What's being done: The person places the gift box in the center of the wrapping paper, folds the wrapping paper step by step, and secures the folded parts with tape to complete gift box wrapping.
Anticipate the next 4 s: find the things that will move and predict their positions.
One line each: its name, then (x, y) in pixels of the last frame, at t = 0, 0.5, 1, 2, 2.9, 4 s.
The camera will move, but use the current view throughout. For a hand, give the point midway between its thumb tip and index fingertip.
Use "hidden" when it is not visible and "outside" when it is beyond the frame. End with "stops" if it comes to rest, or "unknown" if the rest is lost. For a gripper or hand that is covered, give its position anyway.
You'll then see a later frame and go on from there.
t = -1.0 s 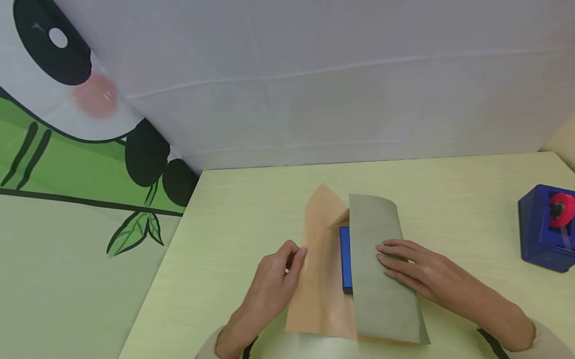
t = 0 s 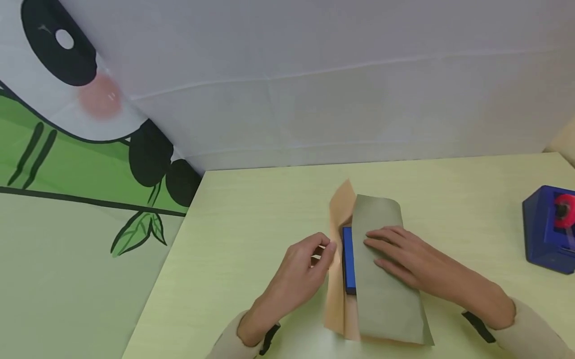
green and peach wrapping paper: (373, 273) (379, 274) (384, 275) (390, 272) (381, 265) (381, 261)
left hand: (327, 250) (339, 253) (353, 254) (373, 255) (376, 252) (346, 198)
right hand: (361, 250) (353, 241) (350, 233) (382, 233) (382, 247) (383, 252)

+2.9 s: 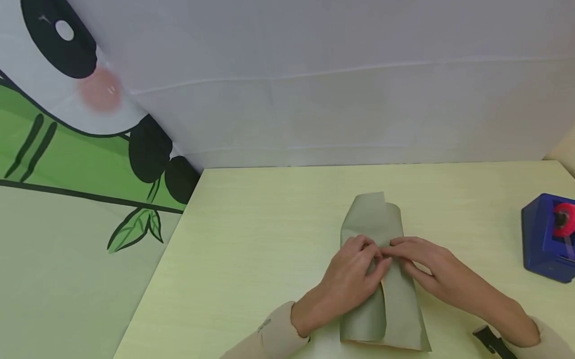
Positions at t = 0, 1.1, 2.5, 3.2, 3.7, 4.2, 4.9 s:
green and peach wrapping paper: (381, 275) (381, 272) (383, 274) (381, 274) (385, 267) (388, 267) (391, 262)
left hand: (376, 262) (348, 205) (344, 200) (339, 200) (345, 209) (362, 242) (369, 250)
right hand: (383, 257) (383, 262) (385, 262) (383, 261) (387, 256) (389, 255) (389, 247)

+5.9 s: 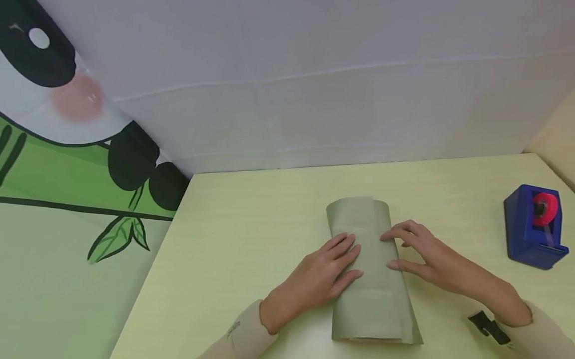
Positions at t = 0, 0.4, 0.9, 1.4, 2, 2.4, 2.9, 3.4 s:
right hand: (376, 252) (375, 250) (377, 255) (392, 250) (412, 249) (429, 246) (449, 241) (475, 236)

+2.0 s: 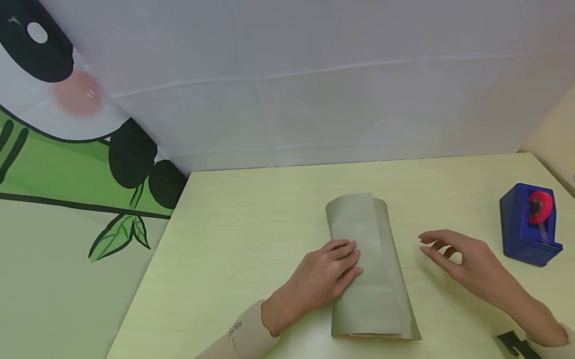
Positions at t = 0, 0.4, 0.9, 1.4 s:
right hand: (413, 247) (429, 244) (448, 239) (474, 233)

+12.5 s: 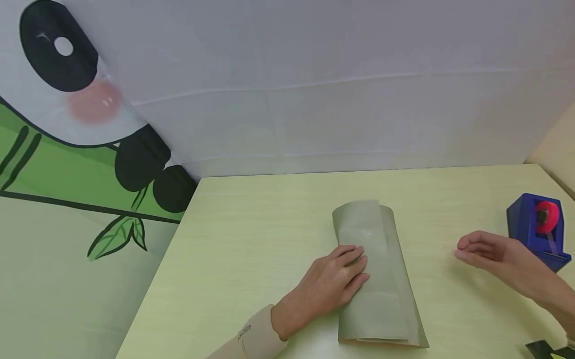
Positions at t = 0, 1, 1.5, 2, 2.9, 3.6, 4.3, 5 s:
green and peach wrapping paper: (375, 273) (370, 274) (359, 284) (347, 304) (347, 305) (354, 294) (353, 294) (344, 302)
small piece of clear tape: (451, 254) (399, 252) (372, 266) (359, 290) (362, 290) (371, 280) (369, 280) hidden
left hand: (359, 268) (355, 268) (344, 277) (333, 293) (344, 294) (351, 284) (349, 285) (330, 307)
right hand: (449, 248) (400, 253) (374, 267) (359, 290) (358, 291) (368, 282) (367, 280) (349, 308)

